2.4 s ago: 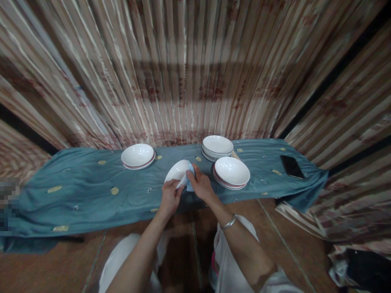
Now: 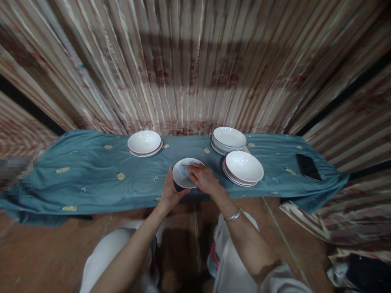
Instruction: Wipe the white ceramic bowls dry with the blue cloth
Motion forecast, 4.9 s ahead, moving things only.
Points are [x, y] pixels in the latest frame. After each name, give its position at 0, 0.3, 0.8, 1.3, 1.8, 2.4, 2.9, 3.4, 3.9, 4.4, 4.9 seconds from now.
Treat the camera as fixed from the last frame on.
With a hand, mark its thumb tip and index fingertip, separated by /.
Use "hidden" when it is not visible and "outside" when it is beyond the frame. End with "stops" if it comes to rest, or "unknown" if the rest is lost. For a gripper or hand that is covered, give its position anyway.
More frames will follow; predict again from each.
white ceramic bowl: [188, 173] [188, 173] [190, 172] [190, 173] [189, 173] [190, 173] [189, 173] [190, 172] [188, 171] [219, 158] [246, 161]
light blue cloth: [185, 170] [186, 170] [176, 172] [184, 182] [189, 169] [177, 177] [192, 179] [207, 188] [210, 184] [248, 175] [270, 177]
left hand: [189, 189]/[171, 166] [189, 189]/[171, 168] [187, 188]/[175, 169] [189, 189]/[176, 169] [189, 188]/[177, 168] [189, 187]/[177, 169] [188, 188]/[176, 168] [189, 187]/[177, 168] [187, 185]/[177, 168] [218, 176]/[201, 152] [245, 175]/[232, 155]
right hand: [190, 175]/[184, 169] [192, 176]/[188, 172] [180, 177]/[174, 171] [188, 185]/[183, 186] [193, 171]/[188, 170] [180, 184]/[175, 181] [191, 176]/[185, 174] [204, 176]/[200, 171] [206, 172]/[203, 170] [247, 162]/[240, 156] [269, 166]/[264, 163]

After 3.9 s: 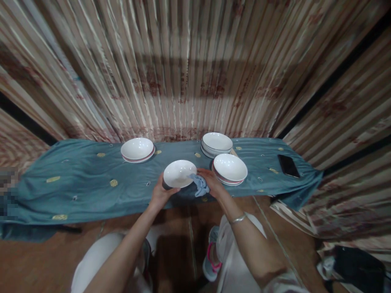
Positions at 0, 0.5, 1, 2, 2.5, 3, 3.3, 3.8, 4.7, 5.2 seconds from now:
white ceramic bowl: [180, 174] [207, 161] [232, 163] [231, 166] stops
light blue cloth: [200, 185] [232, 174] [252, 176] [250, 179] [197, 185] [162, 170] [156, 161] [153, 158] [179, 186] [182, 168]
white ceramic bowl: [137, 148] [137, 148] [137, 148] [137, 148] [137, 148] [137, 148] [137, 148] [136, 149] [168, 169] [166, 172]
left hand: [179, 187]/[169, 172] [206, 176]/[190, 155] [231, 175]/[219, 158] [230, 180]/[215, 160] [177, 170]/[162, 159] [134, 163]/[118, 160] [136, 162]/[124, 160] unknown
right hand: [197, 174]/[194, 172] [230, 162]/[225, 158] [251, 166]/[247, 164] [249, 166]/[246, 165] [199, 173]/[196, 165] [160, 161]/[159, 156] [151, 152]/[152, 148] [149, 150]/[148, 147] [181, 174]/[179, 171] [188, 162]/[187, 157]

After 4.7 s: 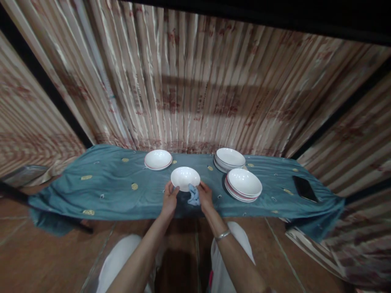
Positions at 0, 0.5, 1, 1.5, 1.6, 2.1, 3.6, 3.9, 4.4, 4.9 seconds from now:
light blue cloth: [194, 195] [198, 178] [181, 180] [180, 178] [179, 176] [190, 171] [184, 173] [194, 169] [192, 183] [185, 181]
left hand: [178, 186]/[173, 181] [177, 189]/[171, 185] [170, 181]/[172, 183] [171, 182]/[172, 182] [173, 183]/[172, 182] [176, 178]/[174, 178] [179, 178]/[182, 175] stops
right hand: [196, 184]/[194, 181] [204, 173]/[203, 169] [188, 174]/[182, 174] [180, 188]/[170, 185] [179, 186]/[170, 182] [190, 178]/[186, 179] [185, 181]/[181, 172] [190, 179]/[186, 170] [192, 187]/[189, 185] [185, 184]/[179, 180]

